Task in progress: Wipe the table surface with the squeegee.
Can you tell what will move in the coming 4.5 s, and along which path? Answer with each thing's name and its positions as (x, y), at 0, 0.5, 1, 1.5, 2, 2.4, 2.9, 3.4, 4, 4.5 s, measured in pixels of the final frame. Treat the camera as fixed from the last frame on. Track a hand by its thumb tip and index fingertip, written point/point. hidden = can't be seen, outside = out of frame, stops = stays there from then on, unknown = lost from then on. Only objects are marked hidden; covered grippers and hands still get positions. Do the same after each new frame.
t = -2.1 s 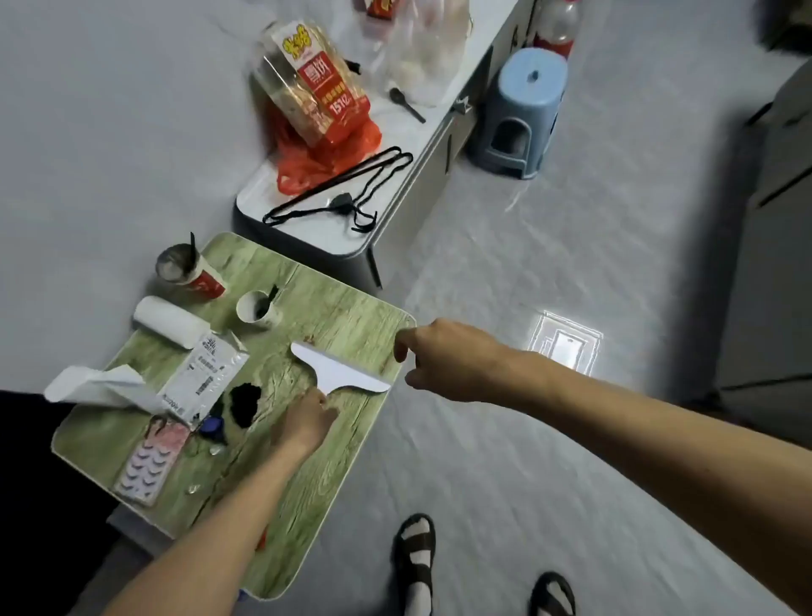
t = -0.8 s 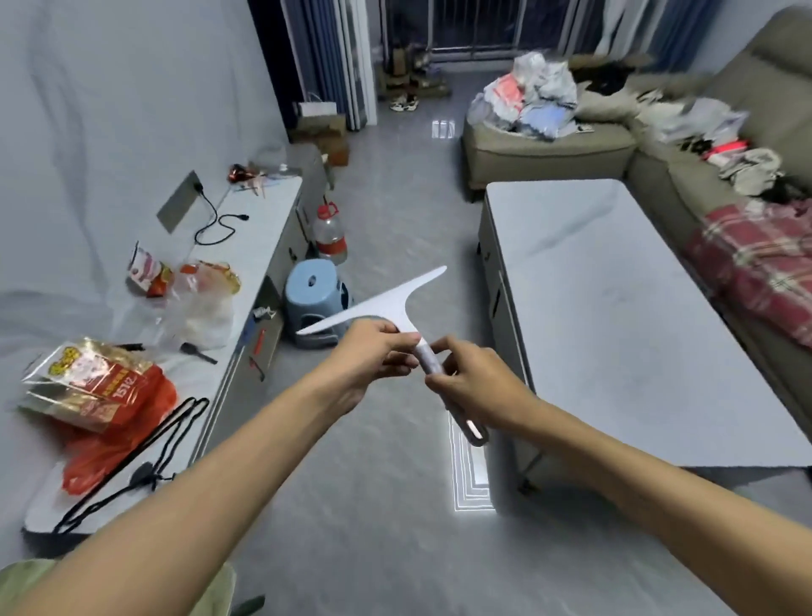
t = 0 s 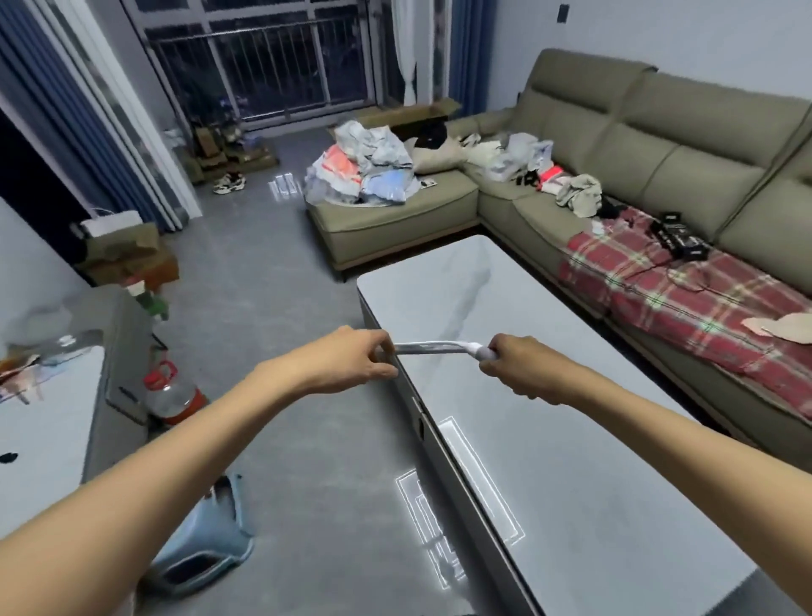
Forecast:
white squeegee: (467, 349) (442, 215) (438, 208) (473, 226) (479, 226) (476, 244) (485, 245) (501, 242) (489, 235) (466, 250)
left hand: (397, 362)/(394, 351) (399, 220)/(399, 220) (387, 199)/(381, 198) (420, 255)/(417, 245) (440, 268)/(430, 260) (436, 277)/(430, 258) stops
right hand: (484, 351)/(493, 364) (449, 218)/(454, 235) (443, 209)/(443, 219) (473, 231)/(476, 233) (481, 232)/(481, 234) (480, 249)/(482, 249) (487, 252)/(490, 251) (497, 250)/(502, 251) (486, 241)/(489, 244) (470, 260)/(473, 256)

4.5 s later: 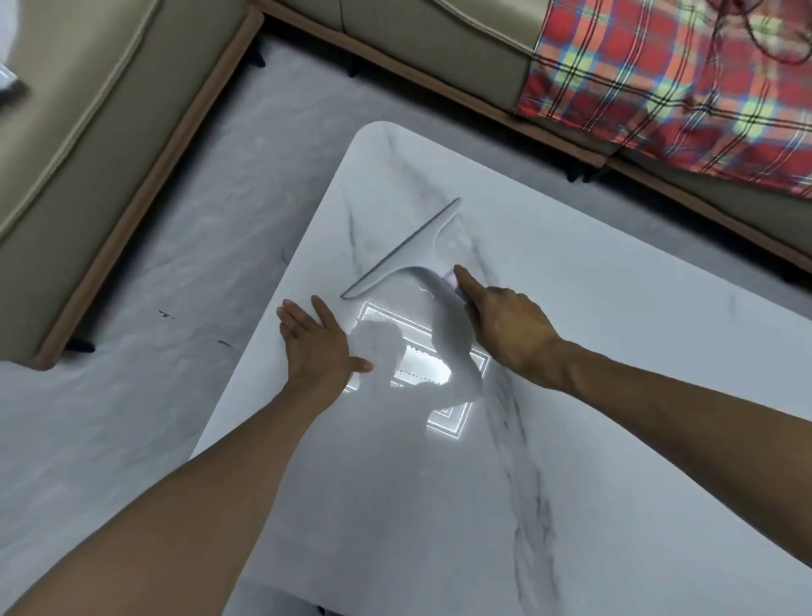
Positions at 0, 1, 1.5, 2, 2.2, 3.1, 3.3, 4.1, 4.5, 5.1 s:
white squeegee: (426, 260) (423, 341) (460, 277) (524, 198) (517, 251) (370, 248) (394, 356) (315, 447) (212, 440) (158, 570)
left hand: (375, 361)/(308, 297) (306, 410)/(269, 365) (310, 404)/(267, 367) (360, 409)/(335, 350) (362, 408)/(335, 352) (348, 402)/(331, 358) (298, 436)/(296, 444) (138, 530)/(161, 499) (146, 554)/(138, 505) (100, 581)/(99, 533)
right hand: (475, 307)/(460, 271) (491, 371)/(465, 338) (500, 330)/(490, 296) (537, 235)/(534, 215) (530, 300)/(531, 271) (411, 289)/(405, 270) (441, 389)/(429, 370) (376, 464)/(348, 427) (268, 477)/(257, 437) (228, 562)/(198, 542)

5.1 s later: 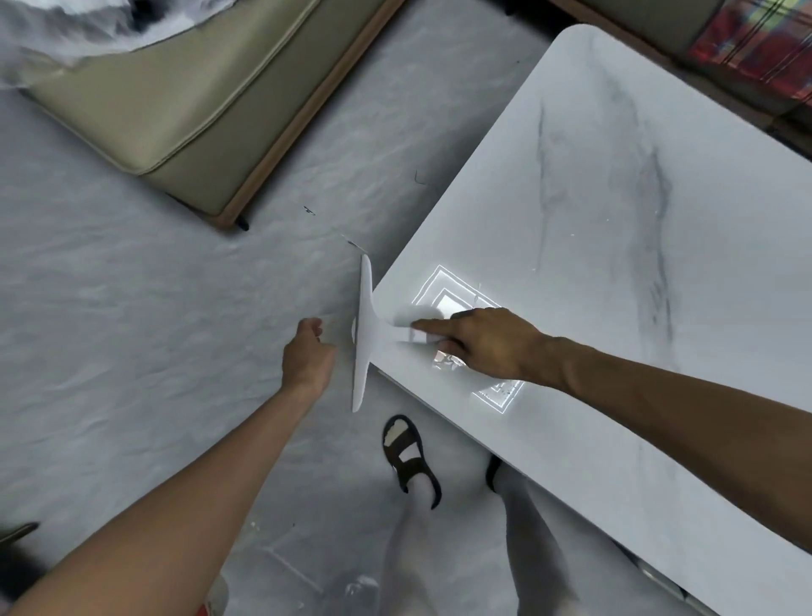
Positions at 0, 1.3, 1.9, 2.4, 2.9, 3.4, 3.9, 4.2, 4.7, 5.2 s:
white squeegee: (384, 334) hidden (569, 394) (426, 377) (505, 354) (594, 380) (607, 396) (645, 378) (459, 316) (695, 310)
left hand: (320, 348)/(315, 319) (435, 370)/(425, 341) (429, 374)/(416, 347) (347, 340)/(351, 374) (393, 362)/(385, 334) (444, 355)/(438, 329) (449, 369)/(448, 338) (441, 353)/(440, 328) (388, 334)/(376, 307) (527, 316)/(511, 282)

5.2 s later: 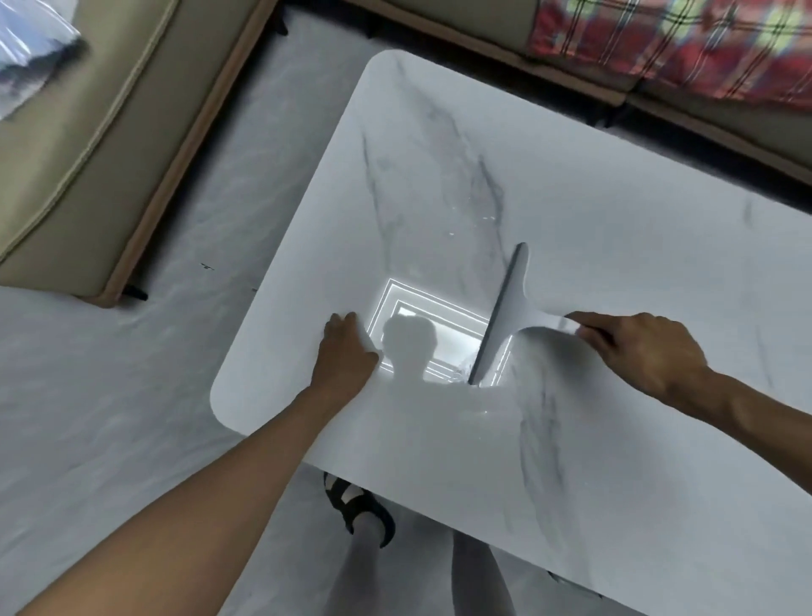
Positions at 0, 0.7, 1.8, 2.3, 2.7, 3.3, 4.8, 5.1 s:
white squeegee: (523, 316) (494, 227) (613, 166) (633, 218) (725, 161) (675, 157) (662, 291) (675, 147)
left hand: (373, 352)/(356, 320) (391, 329)/(361, 304) (461, 293)/(417, 229) (459, 292)/(414, 229) (458, 296)/(414, 231) (452, 307)/(436, 273) (454, 339)/(438, 327) (460, 334)/(432, 320)
right hand: (587, 320)/(569, 312) (543, 242)/(526, 235) (650, 184)/(638, 170) (659, 258)/(654, 239) (722, 195)/(705, 193) (683, 188)/(668, 186) (697, 321)/(682, 309) (684, 174)/(671, 175)

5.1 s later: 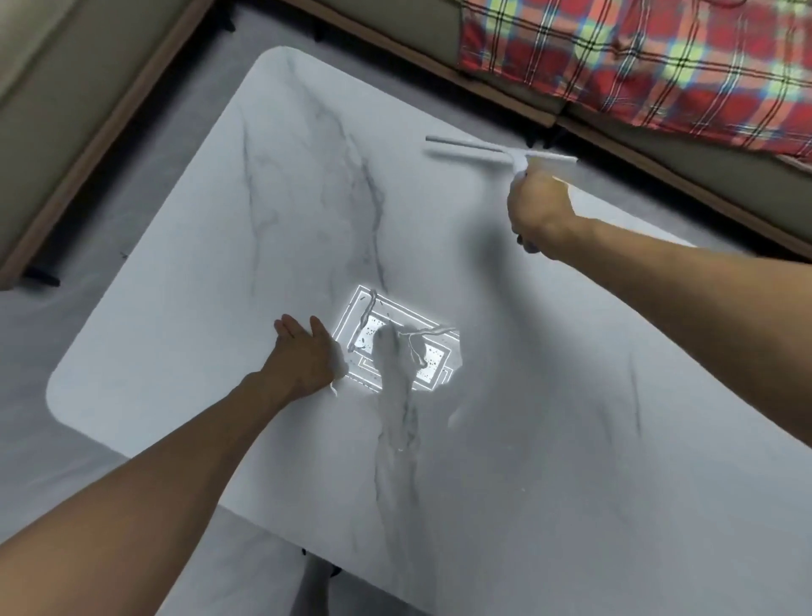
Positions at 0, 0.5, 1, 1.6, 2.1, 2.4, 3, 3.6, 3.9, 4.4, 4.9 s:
white squeegee: (516, 159) (415, 268) (350, 377) (280, 420) (245, 464) (227, 477) (228, 528) (293, 497) (407, 495) (340, 549) (453, 546)
left hand: (317, 338)/(294, 322) (323, 362)/(303, 330) (220, 426)/(237, 428) (170, 449)/(184, 485) (168, 491)/(162, 444) (170, 514)/(171, 506) (152, 515)/(153, 485) (183, 527)/(195, 486) (260, 521)/(274, 483) (263, 531)/(257, 482) (334, 549)/(338, 500)
right hand: (526, 187)/(516, 187) (448, 306)/(441, 284) (397, 394)/(382, 368) (335, 423)/(315, 403) (293, 473)/(274, 450) (281, 477)/(262, 458) (283, 533)/(270, 504) (350, 509)/(329, 485) (473, 521)/(449, 487) (393, 564)/(377, 528) (521, 564)/(497, 533)

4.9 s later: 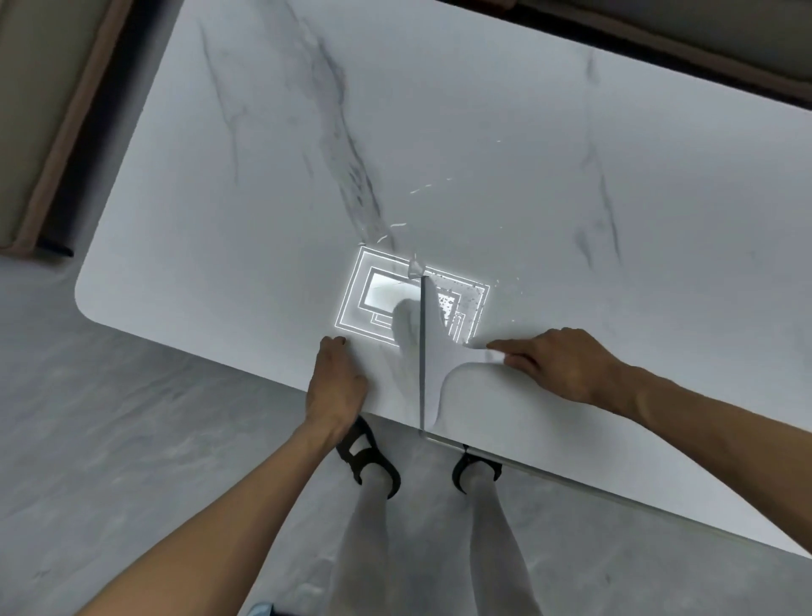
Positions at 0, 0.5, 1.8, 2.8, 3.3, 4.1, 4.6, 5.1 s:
white squeegee: (450, 354) (389, 396) (341, 351) (277, 358) (371, 241) (474, 70) (533, 126) (553, 14)
left hand: (348, 377)/(346, 342) (327, 380)/(316, 344) (281, 363)/(279, 344) (227, 352)/(232, 359) (306, 316)/(300, 298) (445, 278)/(378, 208) (442, 277)/(378, 206) (492, 220)/(426, 169)
right hand: (511, 353)/(490, 339) (436, 387)/(431, 384) (383, 333)/(372, 325) (310, 335)/(309, 335) (414, 232)/(404, 234) (517, 74)/(506, 88) (588, 141)/(570, 136) (584, 37)/(566, 46)

